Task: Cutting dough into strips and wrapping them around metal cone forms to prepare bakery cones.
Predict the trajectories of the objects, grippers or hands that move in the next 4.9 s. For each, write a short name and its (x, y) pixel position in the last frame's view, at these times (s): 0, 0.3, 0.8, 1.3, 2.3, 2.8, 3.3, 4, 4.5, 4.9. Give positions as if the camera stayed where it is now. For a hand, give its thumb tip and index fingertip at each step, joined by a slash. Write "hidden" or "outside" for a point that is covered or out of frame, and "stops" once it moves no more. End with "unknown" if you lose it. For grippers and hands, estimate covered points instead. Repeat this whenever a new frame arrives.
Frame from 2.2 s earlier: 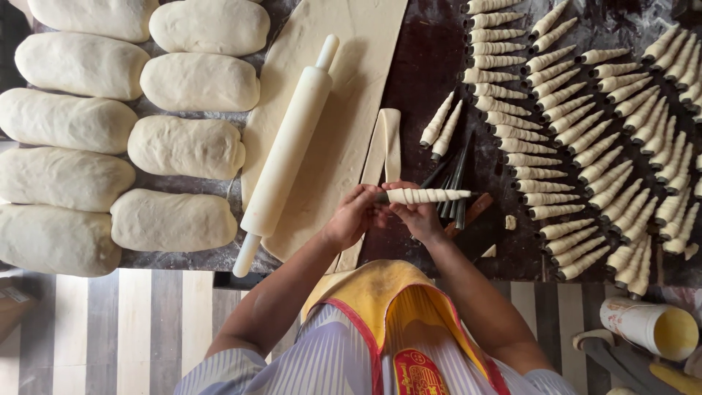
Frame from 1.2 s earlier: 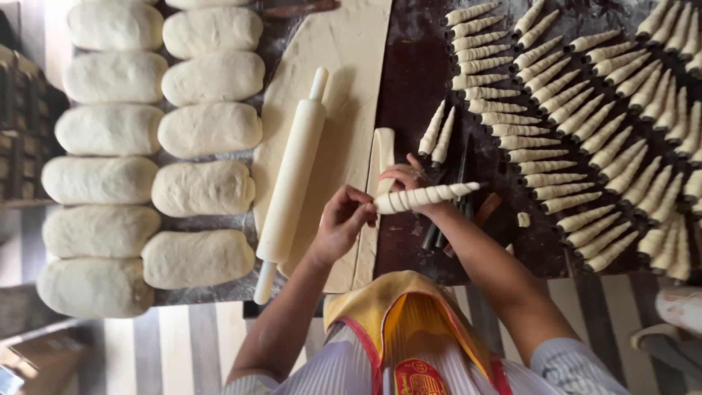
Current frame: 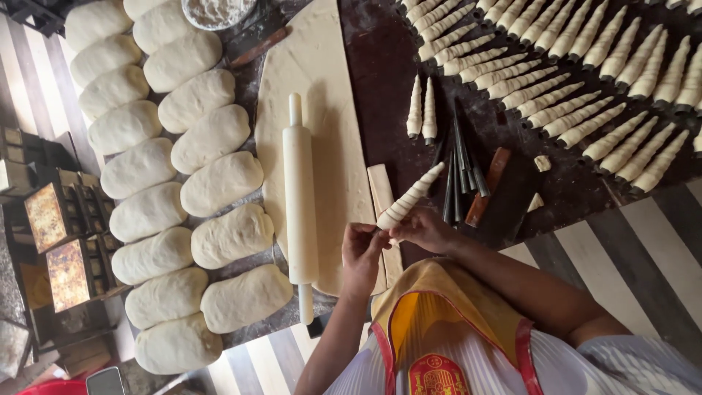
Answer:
dough-wrapped metal cone: (408, 199) (409, 196) (388, 203) (388, 195) (458, 96) (439, 103) stops
metal cone form: hidden hidden hidden hidden hidden (434, 166) (405, 206) (338, 218) (362, 207) (368, 202)
left hand: (380, 232)/(375, 228) (380, 231)/(377, 229) (397, 228)/(385, 212) (381, 212)/(374, 203) (452, 121)/(437, 114) (434, 184)/(426, 174) (404, 231)/(395, 218) (352, 245)/(342, 234) (371, 235)/(363, 223) (384, 223)/(385, 229)
right hand: (393, 231)/(386, 218) (394, 232)/(391, 225) (390, 249)/(385, 236) (392, 239)/(387, 215) (537, 179)/(528, 175) (514, 168)/(506, 168) (428, 165)/(426, 156) (413, 209)/(412, 201) (402, 212)/(404, 205) (396, 228)/(386, 198)

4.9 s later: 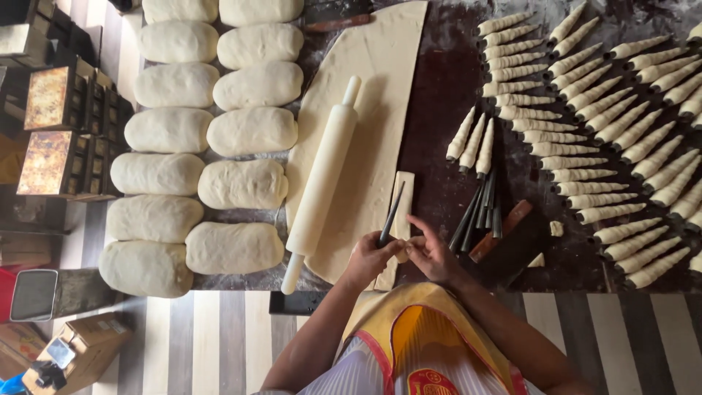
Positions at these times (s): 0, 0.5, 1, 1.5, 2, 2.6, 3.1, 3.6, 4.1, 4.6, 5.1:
metal cone form: (392, 215) (405, 219) (404, 234) (407, 238) (406, 236) (411, 232) (414, 226) (416, 224) (422, 218) (422, 222) (427, 215)
dough strip: (403, 219) (405, 227) (413, 236) (416, 236) (414, 233) (417, 225) (420, 221) (422, 219) (425, 216) (430, 220) (428, 213)
left hand: (399, 240)/(396, 246) (391, 232)/(391, 225) (389, 245)/(392, 235) (387, 256)/(401, 260) (387, 256)/(400, 254) (388, 252)/(390, 244) (383, 248)/(383, 244) (378, 239)/(382, 235) (381, 233)/(386, 231) (382, 228)/(385, 225) (380, 224)/(384, 225)
right hand: (407, 249)/(407, 218) (423, 223)/(417, 216) (424, 229)/(414, 223) (425, 223)/(415, 209) (423, 222)/(412, 217) (417, 233)/(407, 227) (414, 232)/(404, 220) (415, 230)/(406, 216) (411, 232)/(402, 219) (408, 232)/(400, 216) (403, 233)/(400, 215)

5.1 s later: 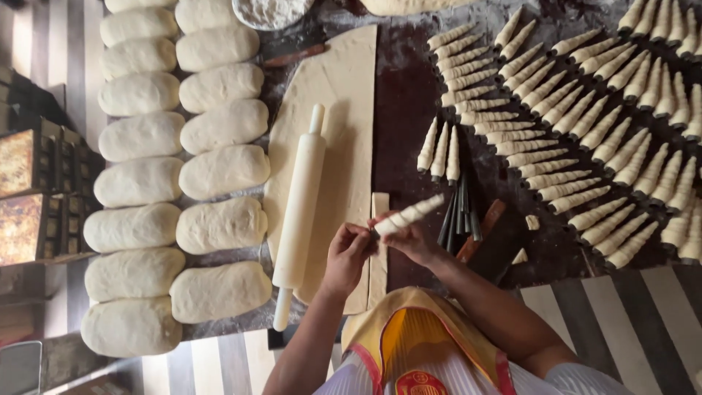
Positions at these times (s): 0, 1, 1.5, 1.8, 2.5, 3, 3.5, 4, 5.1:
metal cone form: (405, 217) (399, 209) (414, 218) (418, 228) (415, 225) (408, 221) (406, 223) (404, 238) (451, 174)
dough strip: (407, 216) (396, 212) (410, 220) (415, 229) (412, 227) (404, 225) (403, 225) (404, 238) (451, 174)
left hand: (362, 233)/(366, 234) (364, 234)/(361, 235) (373, 239)/(368, 237) (378, 245)/(379, 247) (377, 248)/(374, 248) (377, 253)/(372, 250) (381, 253)/(368, 248) (386, 250)/(377, 237) (455, 192)/(444, 183)
right hand: (384, 238)/(380, 221) (378, 242)/(375, 233) (388, 260)/(376, 233) (390, 252)/(382, 235) (391, 251)/(383, 236) (388, 252)/(384, 244) (389, 251)/(385, 244) (385, 263)/(384, 260) (475, 214)/(472, 193)

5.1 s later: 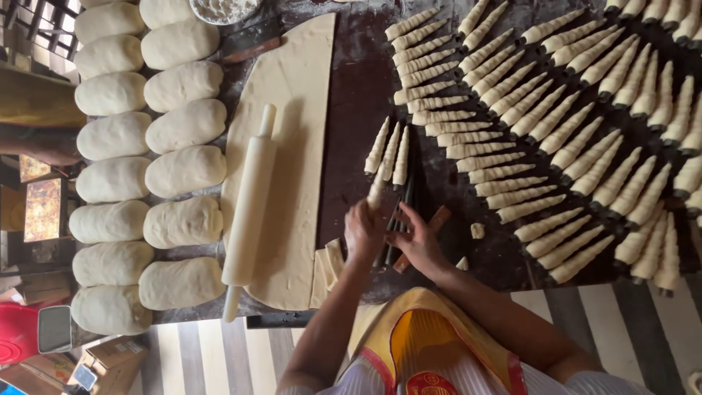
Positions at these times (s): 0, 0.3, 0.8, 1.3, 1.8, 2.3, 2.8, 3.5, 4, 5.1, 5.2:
metal cone form: (376, 190) (373, 132) (359, 143) stops
dough strip: (376, 190) (373, 132) (359, 143) stops
metal cone form: hidden hidden hidden hidden (320, 272) (292, 253) (304, 237) (293, 244) (300, 260) (299, 268) (293, 267)
dough strip: (331, 263) (331, 263) (331, 263) (331, 263) (356, 273) (353, 259) (345, 271) (349, 256) (348, 261) stops
left hand: (377, 209)/(367, 199) (373, 149)/(364, 141) (372, 203)/(367, 196) (387, 264)/(363, 235) (320, 293)/(324, 280) (303, 268)/(300, 262) (306, 261)/(304, 259) (280, 267)/(291, 254) (279, 276)/(286, 265) (277, 289)/(289, 282) (279, 290)/(287, 275)
right hand: (394, 233)/(396, 210) (443, 216)/(443, 200) (444, 208)/(440, 202) (379, 228)/(375, 226) (325, 254)/(325, 245) (328, 252)/(330, 229) (318, 265)/(318, 263) (327, 249)/(324, 242) (321, 249)/(316, 245) stops

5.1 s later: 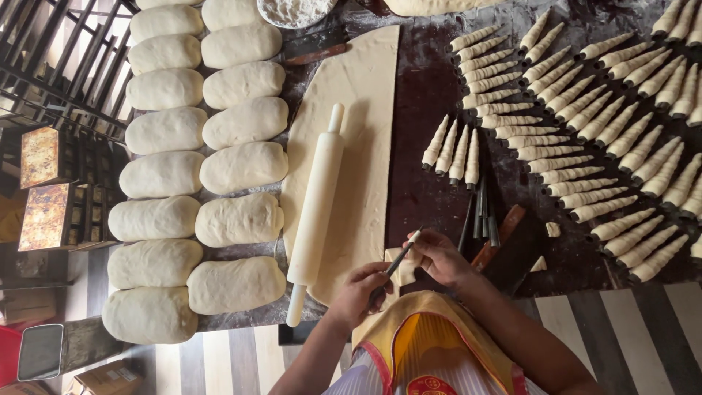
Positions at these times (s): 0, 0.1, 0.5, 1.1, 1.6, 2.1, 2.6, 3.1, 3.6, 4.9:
metal cone form: (399, 257) (391, 256) (394, 254) (398, 250) (408, 247) (414, 245) (418, 246) (419, 243) (420, 242) (420, 232)
dough strip: (406, 263) (405, 264) (405, 262) (404, 260) (410, 251) (416, 243) (423, 243) (422, 240) (421, 241) (419, 232)
left hand: (384, 275)/(393, 269) (384, 277)/(388, 263) (382, 274)/(391, 265) (386, 270)/(391, 265) (387, 268)/(385, 266) (383, 267)/(387, 266) (378, 263)/(384, 262) (382, 259)/(386, 257) (383, 259)/(384, 255) (379, 256)/(379, 252)
right hand: (421, 239)/(413, 234) (416, 241)/(408, 234) (416, 239)/(406, 233) (414, 241)/(403, 235) (411, 245)/(400, 236) (415, 250)/(403, 241) (410, 254)/(404, 243) (407, 255)/(402, 242) (405, 255)/(400, 239) (393, 263)/(393, 251)

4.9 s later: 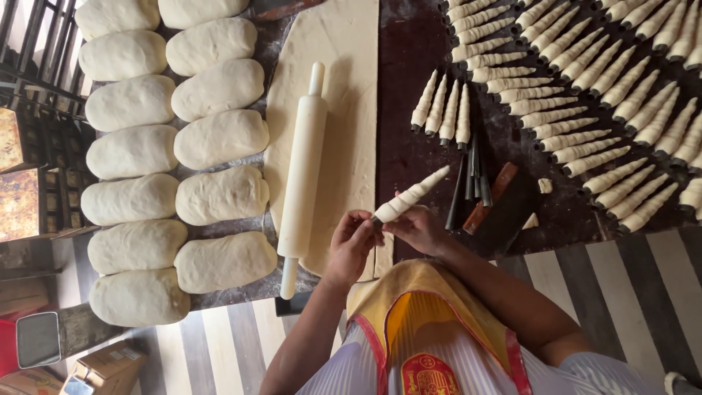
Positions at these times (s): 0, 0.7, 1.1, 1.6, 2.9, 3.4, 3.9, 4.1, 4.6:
metal cone form: (409, 196) (409, 193) (407, 195) (410, 200) (454, 179) (469, 156) (449, 171) (455, 169) (482, 119)
dough strip: (409, 196) (409, 193) (407, 195) (410, 200) (454, 179) (469, 156) (449, 171) (455, 169) (482, 119)
metal cone form: hidden hidden hidden hidden hidden outside outside (673, 62) outside
left hand: (369, 225)/(368, 221) (373, 225)/(370, 222) (370, 226)/(371, 224) (382, 229)/(368, 218) (453, 203)/(439, 189) (475, 173)/(457, 170) (458, 184)/(444, 184) (461, 182)/(446, 182) (484, 131)/(473, 133)
right hand: (384, 230)/(383, 219) (387, 225)/(381, 218) (387, 226)/(383, 220) (385, 230)/(382, 222) (443, 211)/(436, 207) (511, 181)/(504, 174) (469, 167)/(471, 149) (480, 166)/(479, 156) (533, 185)/(525, 179)

